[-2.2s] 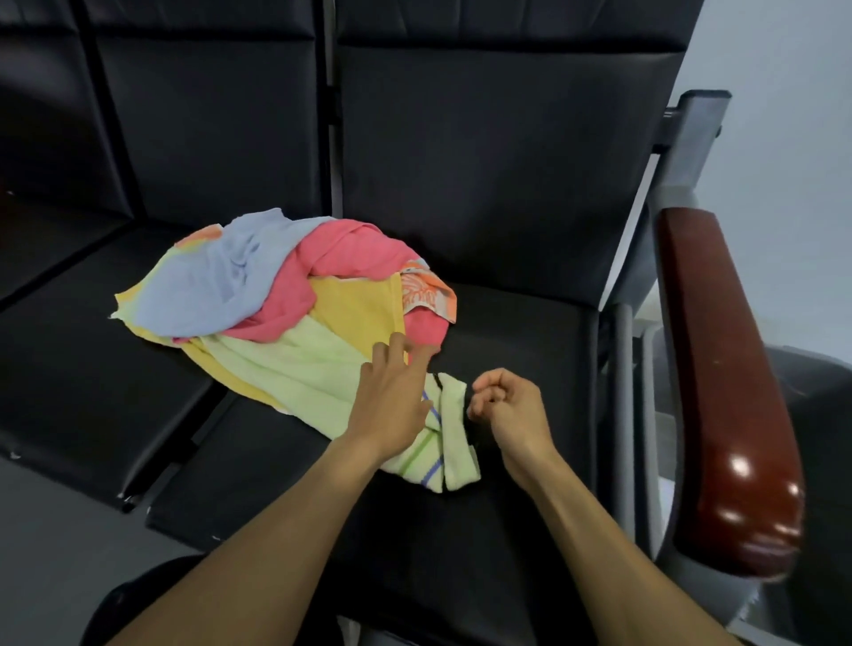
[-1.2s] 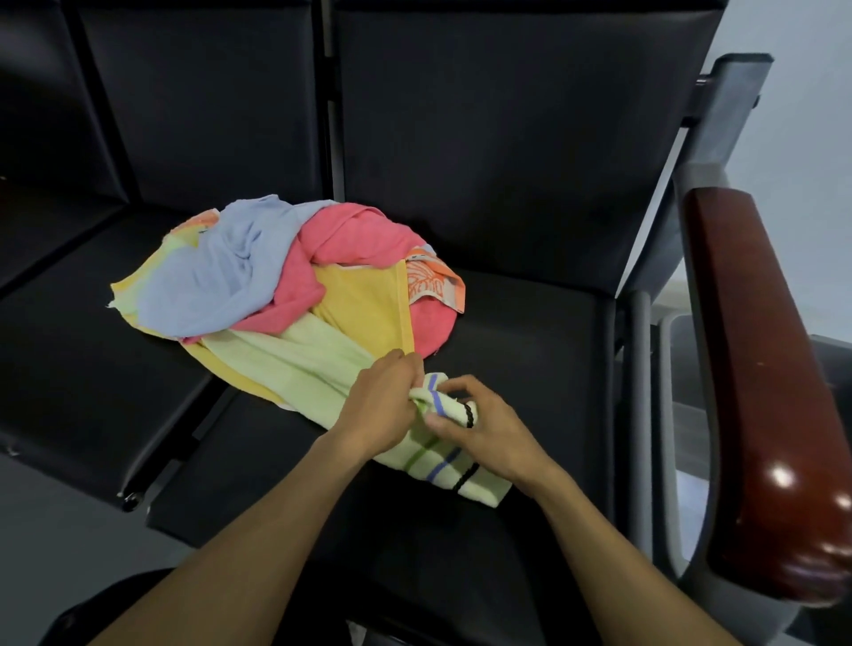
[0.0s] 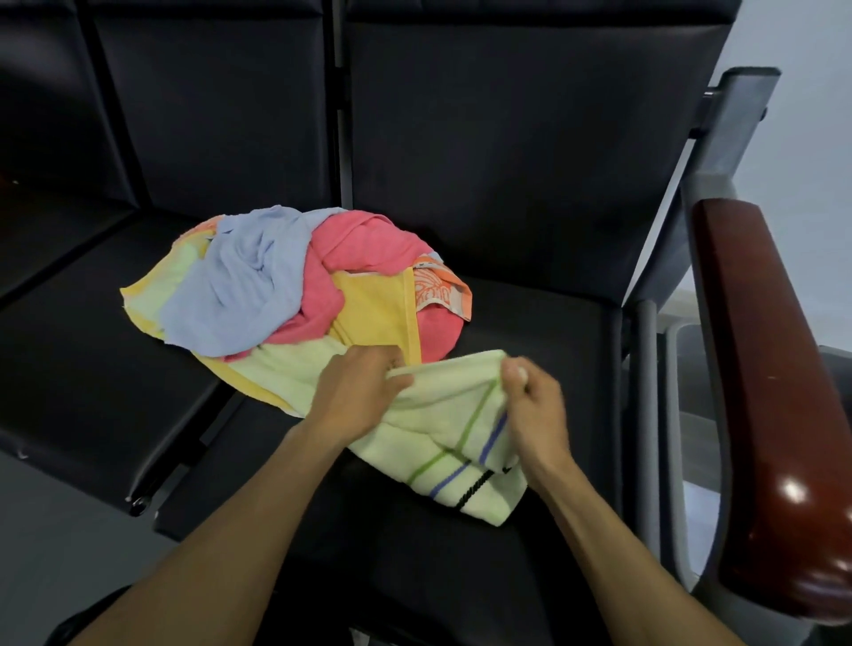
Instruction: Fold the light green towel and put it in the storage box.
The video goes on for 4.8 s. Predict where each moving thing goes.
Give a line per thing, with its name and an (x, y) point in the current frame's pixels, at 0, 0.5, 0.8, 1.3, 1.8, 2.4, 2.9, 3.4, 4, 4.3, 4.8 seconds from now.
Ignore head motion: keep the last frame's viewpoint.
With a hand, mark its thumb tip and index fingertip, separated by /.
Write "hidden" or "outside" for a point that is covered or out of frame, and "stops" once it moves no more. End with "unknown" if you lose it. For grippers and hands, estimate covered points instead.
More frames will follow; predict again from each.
light green striped towel: (406, 420) (408, 432) (426, 432) (421, 430) (414, 444) (411, 449) (408, 445) (411, 451) (414, 456) (412, 459) (391, 436)
left hand: (409, 368)/(394, 378) (415, 378)/(415, 387) (427, 397)/(427, 369) (423, 381)/(424, 383) (418, 379)/(418, 387) (429, 379)/(429, 379) (440, 360)/(440, 368) (445, 368)/(443, 384) (447, 367)/(451, 382) (461, 373)/(450, 383) (328, 372)/(334, 377)
right hand: (508, 361)/(501, 391) (453, 394)/(457, 376) (490, 378)/(487, 393) (497, 381)/(493, 368) (475, 380)/(492, 345) (483, 374)/(477, 384) (471, 382)/(445, 372) (462, 381)/(472, 401) (459, 370)/(479, 401) (457, 370)/(469, 392) (450, 398)/(482, 422)

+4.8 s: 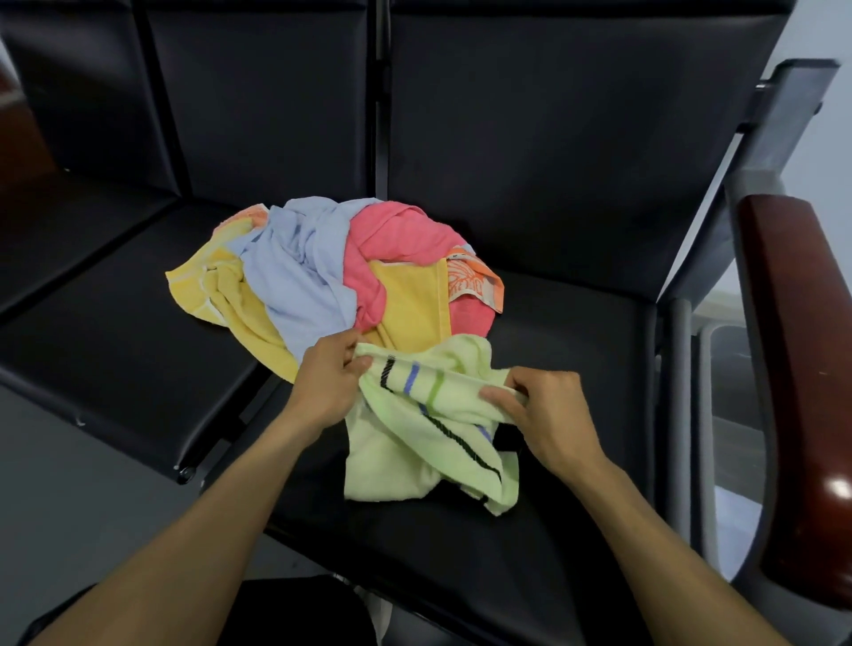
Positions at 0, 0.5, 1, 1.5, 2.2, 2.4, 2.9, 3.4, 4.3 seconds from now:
light green striped towel: (426, 420) (417, 406) (409, 409) (406, 404) (402, 401) (405, 395) (387, 350) (382, 341) (474, 512)
left hand: (366, 356)/(372, 361) (321, 353)/(329, 360) (300, 350)/(307, 354) (288, 345)/(299, 343) (294, 330)/(299, 328) (286, 318)/(292, 315) (159, 163)/(169, 185) (71, 90)/(90, 112) (254, 276)/(247, 316)
right hand: (485, 385)/(516, 410) (507, 367)/(521, 384) (533, 407)/(534, 399) (544, 390)/(552, 389) (545, 385)/(550, 384) (551, 379)/(559, 381) (679, 161)/(666, 165) (748, 73)/(730, 98) (729, 262)/(714, 271)

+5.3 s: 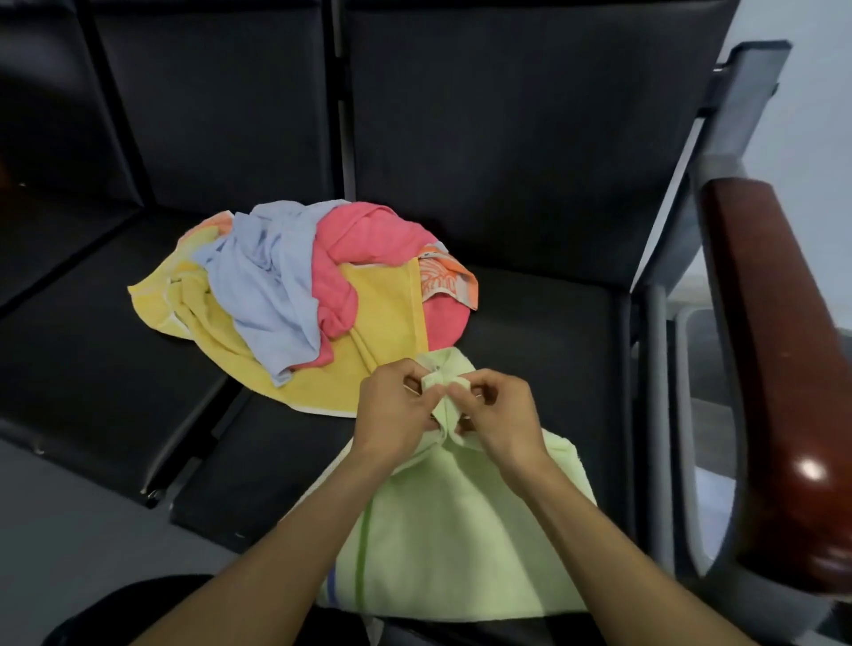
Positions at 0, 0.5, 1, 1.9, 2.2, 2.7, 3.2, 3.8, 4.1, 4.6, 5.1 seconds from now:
light green striped towel: (446, 513) (445, 511) (442, 511) (430, 510) (435, 503) (429, 498) (432, 494) (425, 396) (393, 341) (444, 564) (455, 508)
left hand: (439, 385)/(436, 386) (434, 380)/(432, 384) (434, 403)/(422, 401) (404, 401)/(400, 399) (397, 401)/(393, 396) (378, 380)/(373, 376) (377, 367)/(374, 361) (313, 230)/(296, 241) (218, 106)/(192, 119) (318, 243)/(282, 304) (398, 342)/(388, 369)
right hand: (451, 385)/(451, 393) (440, 386)/(441, 394) (462, 389)/(449, 371) (441, 415)/(451, 417) (465, 409)/(472, 408) (479, 386)/(490, 384) (477, 376)/(477, 371) (521, 184)/(544, 214) (596, 30)/(627, 81) (625, 210)/(633, 242) (526, 346)/(525, 379)

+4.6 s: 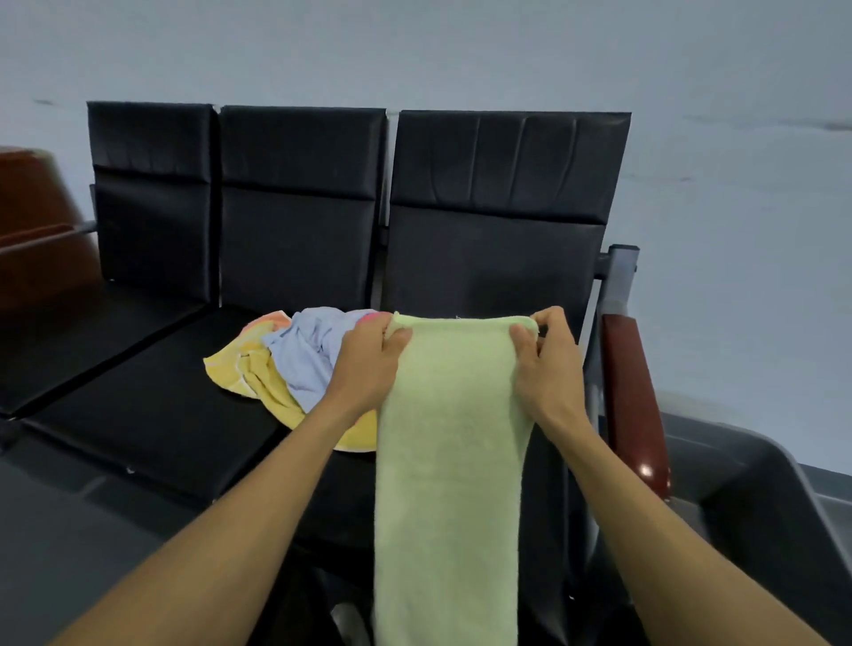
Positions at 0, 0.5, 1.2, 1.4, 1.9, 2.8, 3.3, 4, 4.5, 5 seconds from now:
light green striped towel: (450, 473) (445, 533) (438, 531) (439, 538) (447, 509) (445, 510) (447, 498) (458, 440) (605, 379) (733, 510)
left hand: (402, 325)/(389, 347) (414, 397)/(407, 412) (414, 456)/(407, 436) (411, 481)/(430, 458) (414, 464)/(426, 441) (441, 465)/(432, 434) (435, 433)/(424, 429) (441, 419)/(449, 390) (595, 346)/(607, 337) (732, 493)/(739, 477)
right hand: (522, 320)/(527, 332) (494, 402)/(494, 423) (470, 460)/(482, 441) (472, 478)/(472, 455) (481, 478)/(476, 441) (460, 461)/(469, 434) (475, 440)/(488, 432) (510, 420)/(487, 396) (691, 375)/(672, 328) (848, 519)/(821, 467)

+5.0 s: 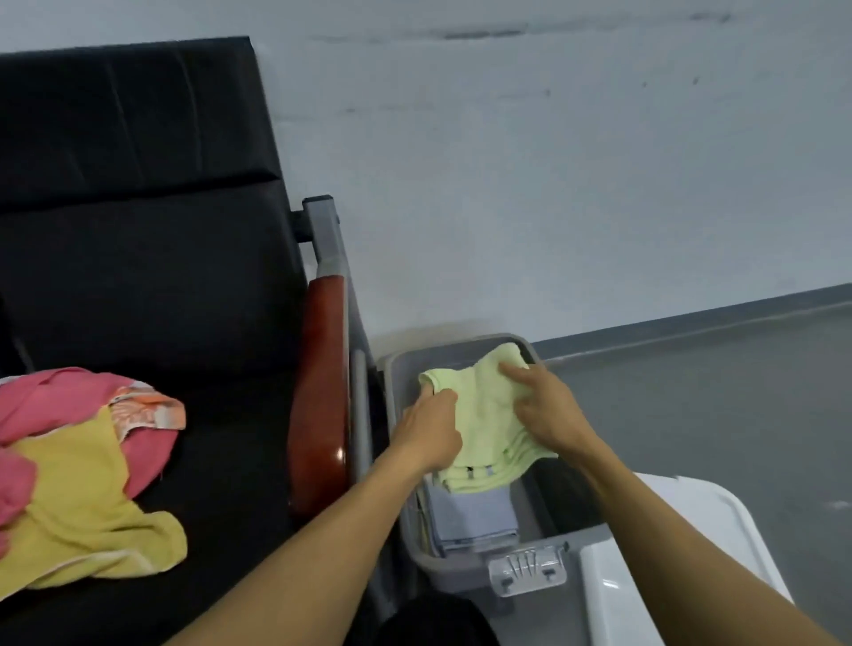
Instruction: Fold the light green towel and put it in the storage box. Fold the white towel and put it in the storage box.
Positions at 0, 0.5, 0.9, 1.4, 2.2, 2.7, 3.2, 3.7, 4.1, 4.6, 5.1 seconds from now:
light green striped towel: (483, 420) (456, 498) stops
yellow towel: (69, 506) (69, 506) (69, 506) (69, 506) (35, 516) outside outside outside stops
left hand: (439, 428)/(449, 404) (444, 437)/(444, 410) (431, 382)/(433, 354) (86, 417)/(94, 387) (59, 569)/(74, 557) (121, 509)/(115, 514) (136, 522)/(123, 538) (80, 573)/(100, 558) (121, 534)/(111, 536) (36, 533)/(28, 541) (35, 536)/(20, 550)
right hand: (523, 406)/(502, 365) (495, 424)/(497, 398) (475, 375)/(479, 352) (138, 384)/(142, 364) (118, 539)/(112, 538) (118, 511)/(137, 530) (160, 531)/(143, 531) (134, 535)/(115, 543) (111, 548)/(117, 542) (176, 467)/(170, 486) (178, 458)/(180, 471)

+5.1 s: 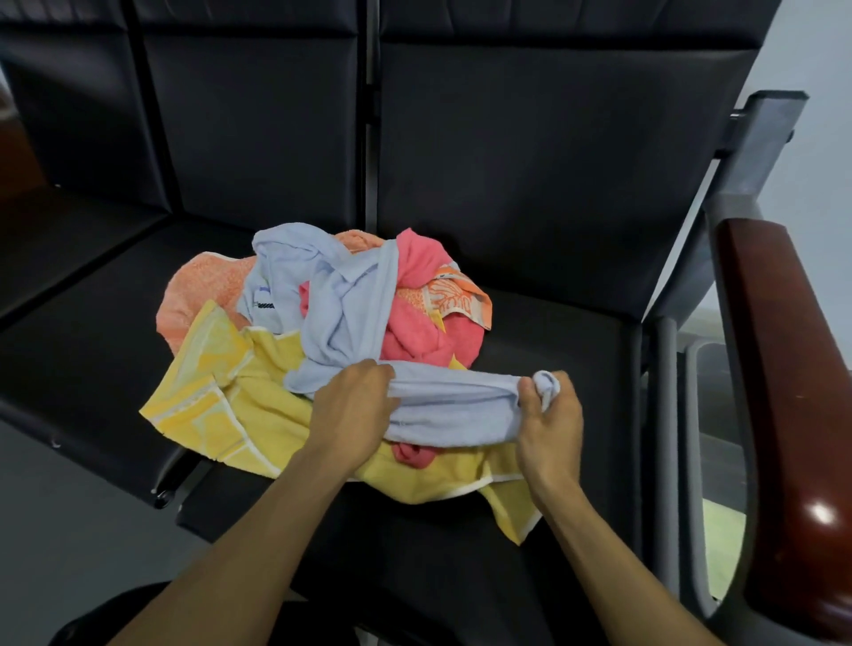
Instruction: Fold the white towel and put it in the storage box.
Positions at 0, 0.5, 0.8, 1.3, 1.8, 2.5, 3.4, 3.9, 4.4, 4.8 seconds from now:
bluish white towel: (386, 373) (400, 379) (408, 389) (425, 393) (426, 401) (429, 407) (426, 409) (439, 423) (387, 375) (411, 399)
left hand: (391, 386)/(383, 395) (383, 379)/(384, 389) (402, 382)/(400, 397) (415, 397)/(415, 409) (415, 362)/(402, 387) (445, 376)/(441, 386) (446, 373)/(415, 404) (464, 380)/(472, 417) (472, 389)/(477, 400) (388, 362)/(404, 373)
right hand: (527, 379)/(528, 395) (505, 375)/(511, 399) (495, 401)/(494, 419) (466, 408)/(469, 384) (486, 390)/(502, 375) (480, 398)/(495, 373) (466, 389)/(476, 406) (468, 384)/(480, 401) (464, 390)/(472, 393) (471, 409)/(477, 419)

